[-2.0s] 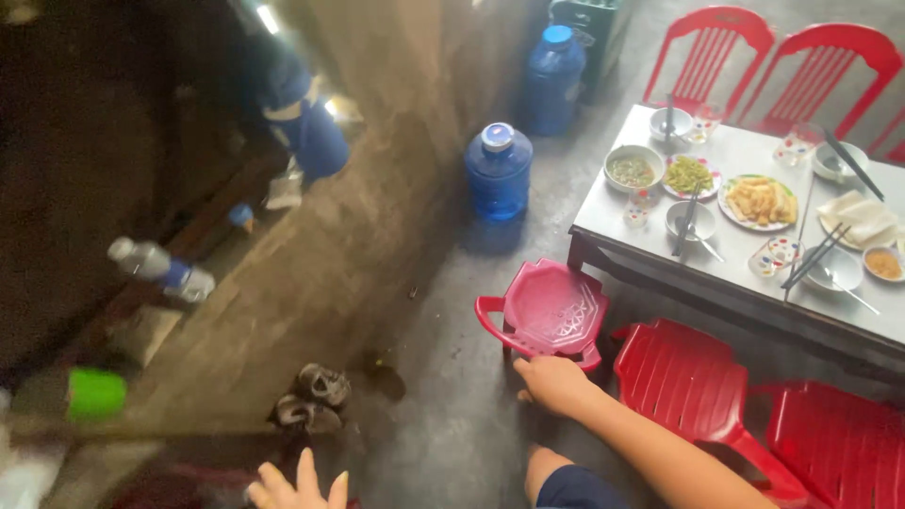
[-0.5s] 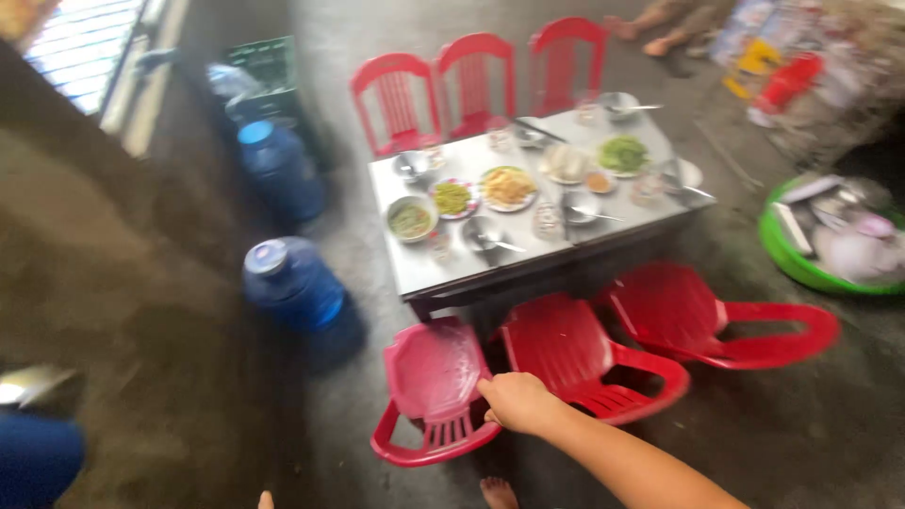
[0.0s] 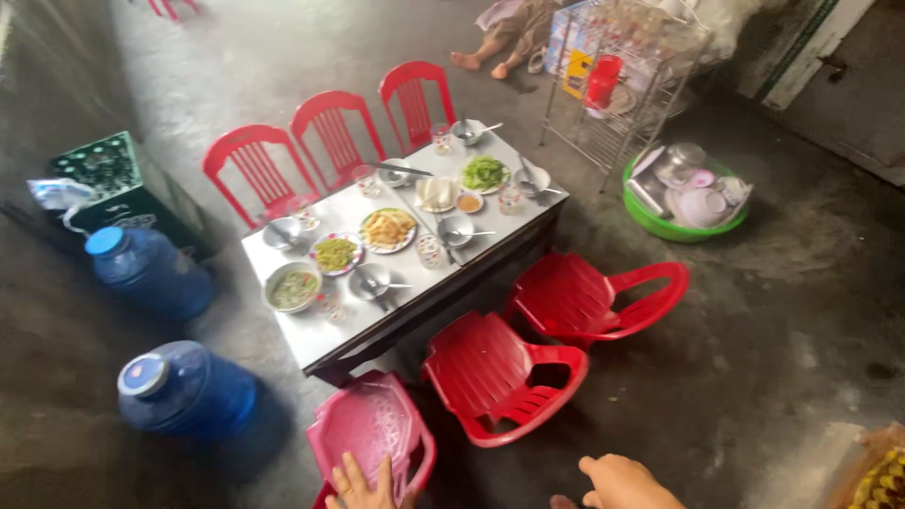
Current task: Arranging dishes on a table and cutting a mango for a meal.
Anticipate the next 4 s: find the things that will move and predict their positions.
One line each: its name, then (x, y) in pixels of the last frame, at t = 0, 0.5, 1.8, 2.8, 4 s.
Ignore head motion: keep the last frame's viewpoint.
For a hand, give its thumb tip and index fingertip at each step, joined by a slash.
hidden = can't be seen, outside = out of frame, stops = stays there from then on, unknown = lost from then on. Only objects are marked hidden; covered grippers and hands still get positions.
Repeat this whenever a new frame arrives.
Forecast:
left hand: (416, 485)/(385, 448) (629, 379)/(597, 337) (710, 149)/(680, 136) (594, 104)/(568, 98) (599, 41)/(577, 37)
right hand: (596, 497)/(595, 471) (801, 394)/(799, 372) (802, 139)/(799, 136) (686, 26)/(687, 32) (601, 60)/(601, 63)

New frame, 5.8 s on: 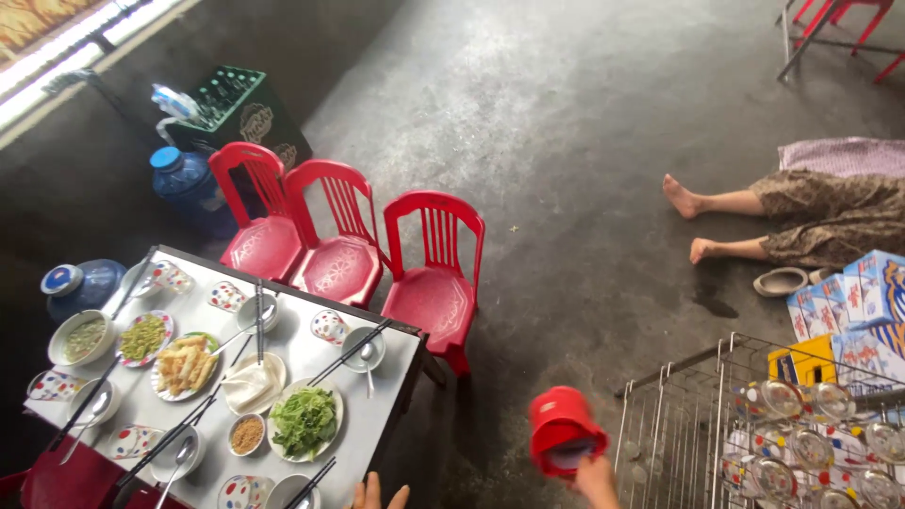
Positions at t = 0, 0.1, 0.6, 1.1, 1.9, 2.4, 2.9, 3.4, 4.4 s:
red plastic napkin basket: (566, 431) (521, 433) (370, 502) outside outside outside outside outside outside
white paper napkin: hidden hidden hidden hidden hidden hidden outside (296, 465) (360, 506)
left hand: (397, 485)/(397, 466) (401, 478)/(400, 460) outside/(326, 473) outside outside outside outside outside outside
right hand: (583, 449)/(583, 447) (547, 446)/(544, 443) (422, 486)/(423, 473) outside/(368, 508) outside outside (325, 503)/(315, 488) (328, 465)/(308, 463) outside

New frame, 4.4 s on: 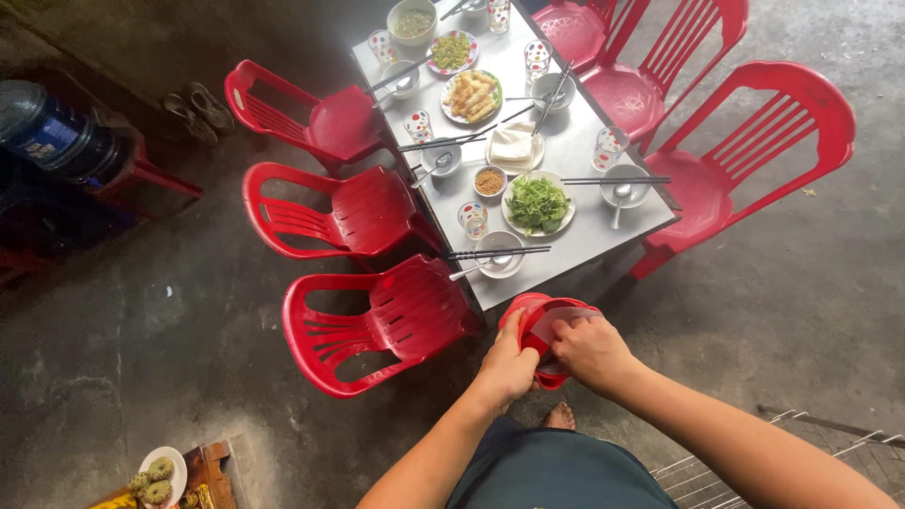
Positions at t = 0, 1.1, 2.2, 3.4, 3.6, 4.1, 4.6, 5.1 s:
red plastic napkin basket: (549, 336) (541, 339) (579, 241) (584, 235) (586, 238) (591, 247) (583, 231) (583, 230)
white paper napkin: (568, 320) (587, 302) (897, 359) (816, 350) (813, 350) (802, 350) (775, 327) (726, 303)
white paper napkin: hidden (563, 338) (829, 365) (757, 360) (756, 361) (747, 356) (725, 339) (680, 312)
left hand: (530, 352)/(526, 305) (519, 355)/(518, 314) (572, 250)/(564, 225) (583, 242)/(572, 218) (581, 243)/(572, 218) (586, 254)/(576, 226) (585, 231)/(566, 227) (637, 288)/(658, 304)
right hand: (567, 351)/(572, 349) (601, 339)/(606, 329) (874, 404)/(862, 410) (795, 397)/(791, 394) (792, 399)/(789, 395) (788, 395)/(782, 393) (762, 372)/(758, 370) (719, 344)/(716, 349)

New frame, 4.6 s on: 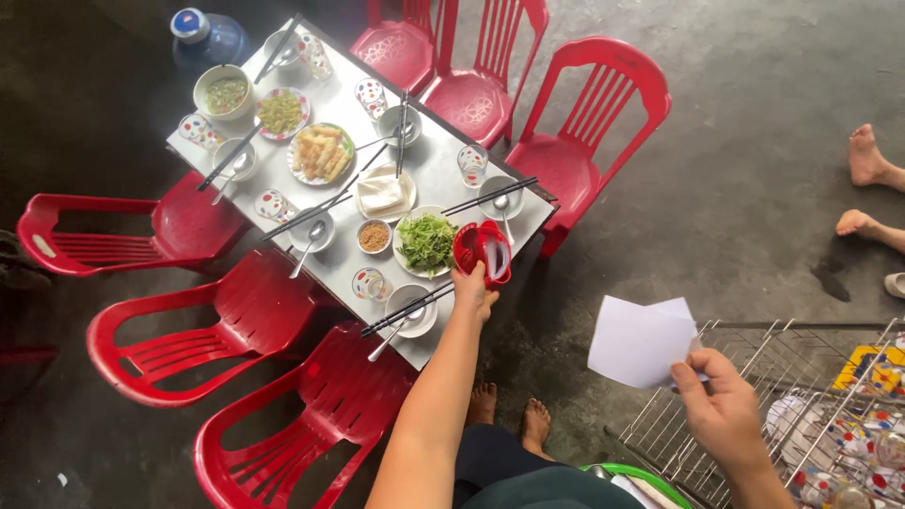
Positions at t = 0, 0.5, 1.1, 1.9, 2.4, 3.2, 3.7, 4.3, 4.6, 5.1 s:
white paper napkin: (670, 318) (626, 323) (581, 379) (431, 340) (319, 313) (292, 297) (316, 287) (344, 276) (341, 273) (354, 294)
white paper napkin: (636, 344) (589, 341) (509, 387) (368, 428) (288, 403) (309, 362) (330, 343) (350, 338) (350, 335) (322, 349)
left hand: (482, 262)/(464, 261) (543, 334)/(568, 338) (504, 399)/(502, 381) (345, 417)/(347, 414) (294, 350)/(301, 345) (303, 320)/(307, 319) (323, 305)/(325, 306) (352, 298)/(348, 298) (352, 297)/(350, 299) (320, 305)/(319, 311)
right hand: (676, 367)/(673, 364) (633, 361)/(632, 365) (595, 385)/(590, 373) (468, 332)/(466, 327) (367, 313)/(366, 307) (361, 271)/(374, 260) (361, 262)/(369, 263) (364, 273)/(372, 274) (363, 273)/(371, 275) (356, 278)/(371, 271)

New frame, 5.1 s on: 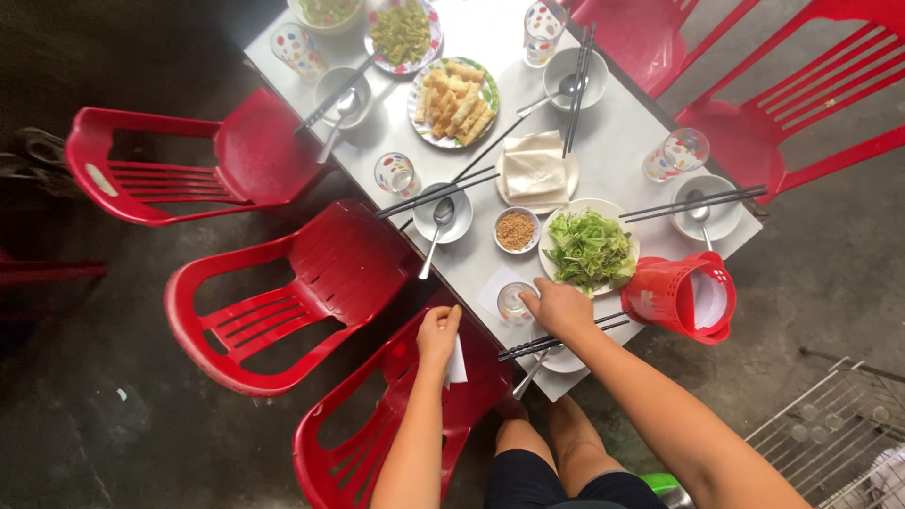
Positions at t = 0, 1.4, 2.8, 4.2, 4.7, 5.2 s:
white paper napkin: (455, 363) outside outside (279, 257) (363, 204) (355, 177)
polka-dot drinking glass: (516, 301) (626, 282) stops
pair of black chopsticks: (436, 194) (436, 194) (436, 194) (436, 194) (436, 194) (542, 144)
left hand: (458, 310)/(450, 311) outside outside (233, 254)/(240, 253) (339, 183)/(343, 185) (335, 153)/(337, 156)
right hand: (523, 297)/(537, 287) outside outside (418, 289)/(418, 288) (477, 207)/(478, 210) (504, 184)/(501, 186)

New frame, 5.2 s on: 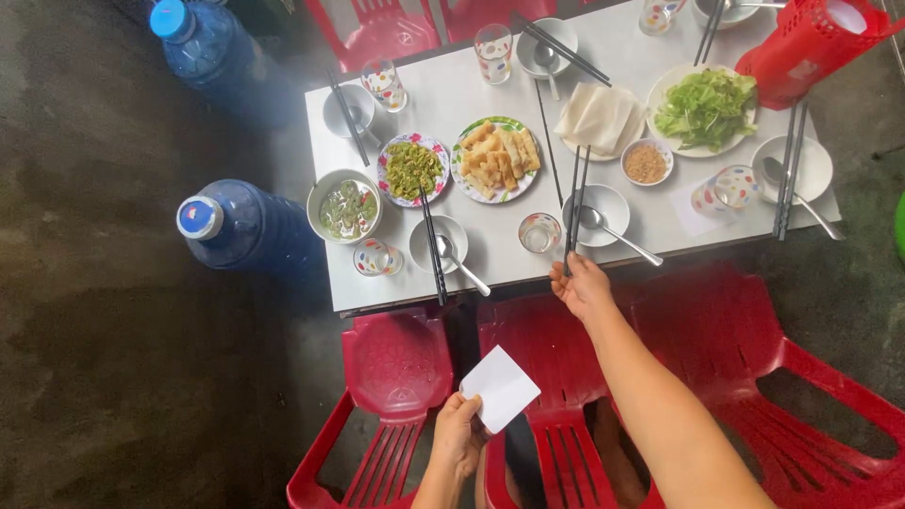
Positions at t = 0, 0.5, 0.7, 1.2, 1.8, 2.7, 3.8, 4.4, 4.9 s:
white paper napkin: (499, 387) (530, 359) (539, 343) (536, 317) (526, 272) (514, 252) (514, 252) hidden hidden
polka-dot drinking glass: (539, 233) (539, 233) (539, 233) (539, 233) (538, 250) (529, 247) (565, 282) stops
pair of black chopsticks: (575, 208) (596, 212) stops
left hand: (476, 396)/(479, 395) (510, 366)/(510, 363) (518, 350)/(519, 349) (517, 327)/(518, 325) (521, 287)/(521, 288) (526, 316)/(522, 314) outside/(595, 485) outside outside
right hand: (572, 255)/(567, 257) (607, 263)/(602, 264) (612, 264)/(609, 274) (527, 267)/(526, 211) (532, 268)/(538, 220) (523, 270)/(533, 219) outside outside outside

